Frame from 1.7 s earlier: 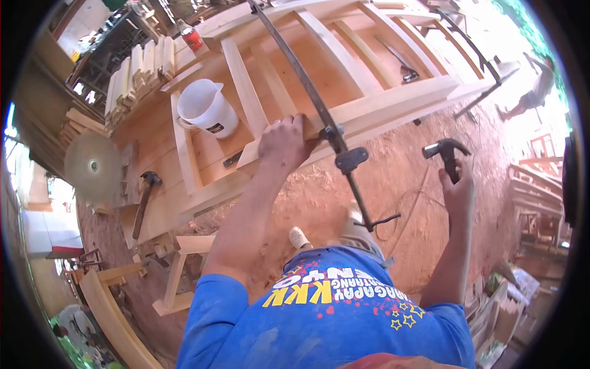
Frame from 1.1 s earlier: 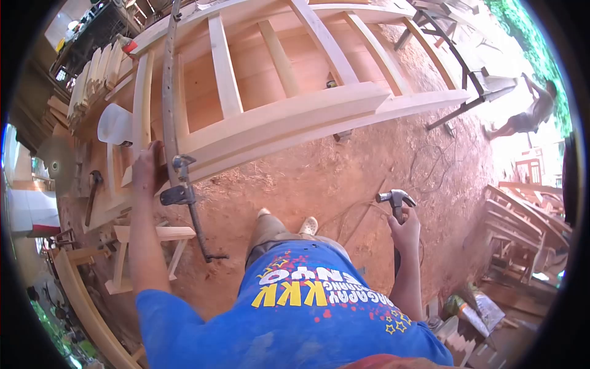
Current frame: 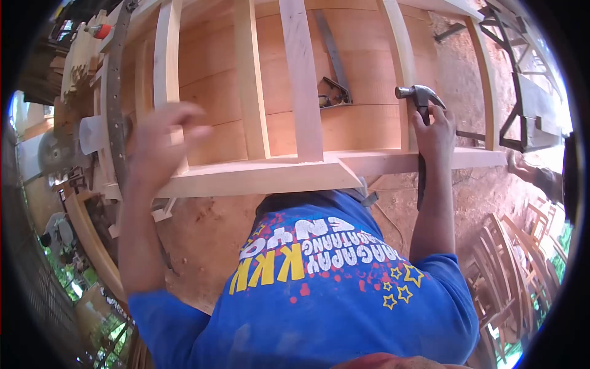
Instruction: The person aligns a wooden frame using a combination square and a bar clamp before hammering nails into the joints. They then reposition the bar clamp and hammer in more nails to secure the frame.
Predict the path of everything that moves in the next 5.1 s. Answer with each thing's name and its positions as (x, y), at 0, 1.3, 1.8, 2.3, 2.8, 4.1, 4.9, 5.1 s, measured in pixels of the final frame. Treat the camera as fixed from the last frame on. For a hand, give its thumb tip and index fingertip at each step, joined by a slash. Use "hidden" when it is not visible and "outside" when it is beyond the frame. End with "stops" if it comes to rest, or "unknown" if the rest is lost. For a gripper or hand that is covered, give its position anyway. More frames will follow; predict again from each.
claw hammer with dark handle: (422, 113) (422, 115) (419, 114) (418, 115) (419, 116) (418, 116) (397, 133) (397, 133)
combination square: (336, 85) (259, 108) (256, 143) (273, 144) (278, 144) (276, 141) (273, 115) (273, 89)
left hand: (204, 131)/(196, 117) (237, 108)/(233, 107) (228, 161)/(231, 151) (248, 163)/(248, 149) (253, 161)/(254, 147) (252, 161)/(252, 148) (246, 142)/(248, 130) (210, 147)/(216, 128)
right hand: (418, 113)/(430, 110) (411, 115)/(423, 111) (410, 115)/(419, 111) (410, 114)/(419, 114) (410, 115)/(419, 114) (410, 114)/(418, 110) (410, 73)/(413, 69) (250, 131)/(249, 89)

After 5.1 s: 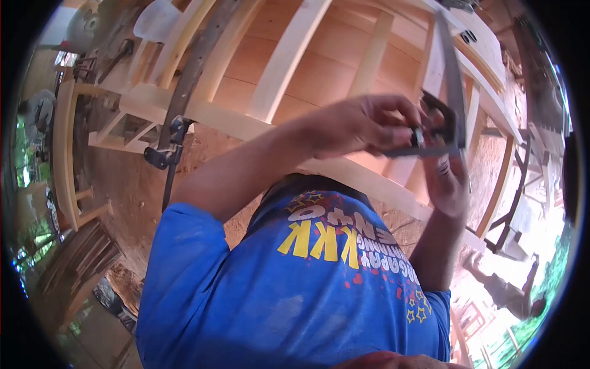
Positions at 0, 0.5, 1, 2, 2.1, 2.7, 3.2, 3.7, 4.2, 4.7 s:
combination square: (444, 129) (335, 102) (289, 115) (289, 111) (290, 110) (298, 109) (296, 110) (290, 110) stops
left hand: (408, 137)/(416, 127) (256, 106)/(262, 88) (204, 77)/(196, 48) (199, 77)/(193, 46) (200, 77)/(194, 44) (208, 79)/(202, 44) stops
right hand: (437, 149)/(428, 114) (346, 107)/(348, 101) (299, 117)/(306, 121) (295, 117)/(303, 119) (296, 117)/(304, 120) (297, 118)/(307, 114) (294, 121)/(302, 116) (288, 119)/(300, 112) (287, 118)/(300, 115) (287, 121)/(301, 117)

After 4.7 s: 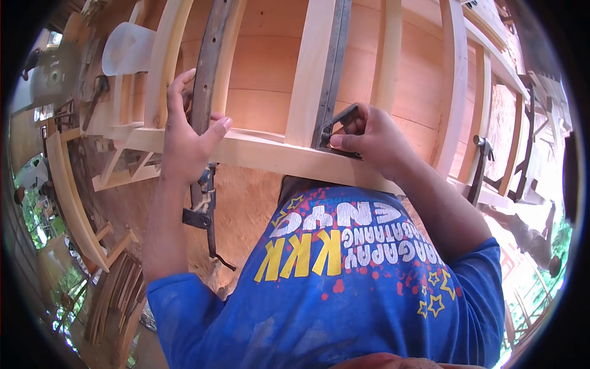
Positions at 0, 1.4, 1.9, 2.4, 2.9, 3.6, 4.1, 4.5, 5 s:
combination square: (329, 126) (220, 103) (174, 117) (161, 116) (164, 112) (162, 113) (179, 106) (243, 76) (360, 93)
left hand: (227, 118)/(195, 72) (138, 117)/(125, 110) (136, 126)/(128, 124) (136, 130)/(125, 129) (141, 132)/(128, 131) (138, 138)/(119, 139) (135, 139)/(120, 140) (139, 130)/(135, 124) (121, 38)/(124, 34)
right hand: (332, 141)/(343, 132) (242, 106)/(251, 96) (196, 113)/(202, 105) (179, 116)/(187, 105) (181, 114)/(189, 102) (180, 115)/(188, 104) (198, 110)/(204, 102) (268, 75)/(279, 68) (373, 96)/(376, 90)

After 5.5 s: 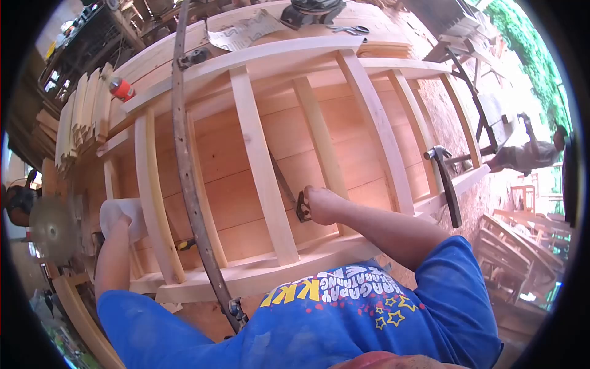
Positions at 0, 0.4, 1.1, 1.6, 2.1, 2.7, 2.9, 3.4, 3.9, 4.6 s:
claw hammer with dark handle: (447, 183) (447, 183) (447, 183) (447, 183) (447, 183) (447, 183) (447, 183) (445, 176) (453, 108) (412, 68)
combination square: (299, 203) (302, 206) (338, 189) stops
small metal nail: hidden hidden hidden (310, 205) (407, 183) (418, 148) (423, 143) hidden hidden hidden
left hand: (125, 213)/(123, 210) (127, 214)/(125, 212) (81, 212)/(88, 211) (313, 217)/(305, 212) (422, 161)/(421, 161) (424, 145)/(423, 145) (429, 147)/(432, 148) (340, 31)/(337, 31) (345, 36)/(340, 37) (348, 36)/(344, 36)
right hand: (310, 213)/(310, 200) (313, 212)/(312, 209) (309, 198)/(307, 185) (314, 225)/(309, 216) (419, 193)/(411, 199) (432, 157)/(424, 165) (436, 148)/(423, 158) (446, 191)/(452, 177) (448, 126)/(442, 111) (410, 81)/(410, 57)

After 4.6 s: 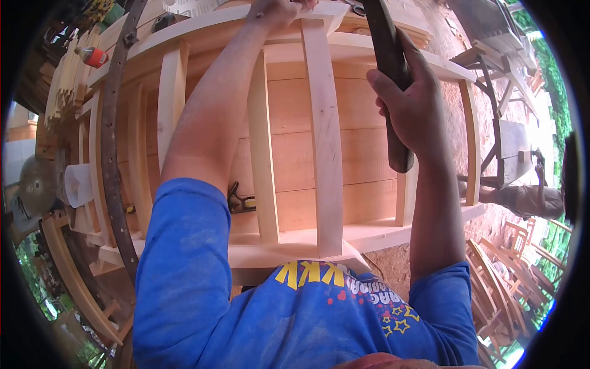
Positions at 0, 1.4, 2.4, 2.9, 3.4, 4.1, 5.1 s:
claw hammer with dark handle: (389, 55) (365, 14) (412, 9) outside (343, 26) (340, 19) (331, 41)
left hand: (314, 1)/(313, 1) outside outside outside outside (310, 24)/(314, 8) (178, 19)/(179, 17)
right hand: (375, 75)/(392, 38) (352, 13)/outside outside (366, 2)/outside (342, 45)/(350, 13) (315, 40)/(319, 41) (311, 57)/(310, 41)

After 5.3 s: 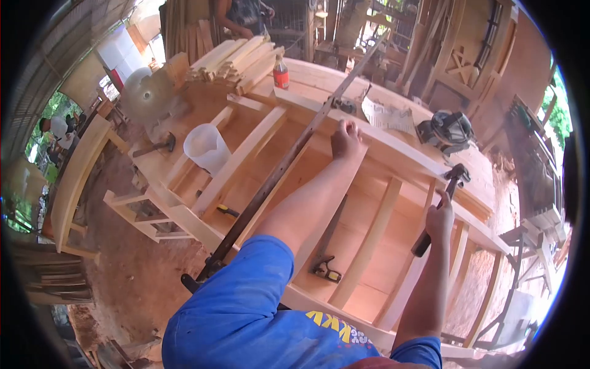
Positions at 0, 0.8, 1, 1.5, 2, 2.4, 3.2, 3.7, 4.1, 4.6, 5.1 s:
claw hammer with dark handle: (444, 201) (445, 202) (431, 181) (395, 157) (392, 147) (391, 152) (404, 162) (409, 170) (409, 171) (411, 170) (406, 172)
left hand: (356, 122)/(357, 123) (366, 125)/(366, 124) (367, 126)/(367, 125) (368, 125)/(367, 124) (368, 127)/(367, 124) (369, 130)/(369, 128) (369, 151)/(357, 114) (367, 149)/(352, 116) (366, 155)/(349, 122) (313, 22)/(286, 14) (324, 117)/(318, 108)
right hand: (437, 203)/(443, 186) (434, 206)/(442, 199) (419, 190)/(432, 177) (384, 162)/(401, 141) (384, 153)/(398, 128) (387, 159)/(398, 137) (397, 174)/(413, 155) (403, 182)/(419, 163) (403, 182)/(419, 162) (405, 181)/(420, 159) (400, 182)/(417, 165)

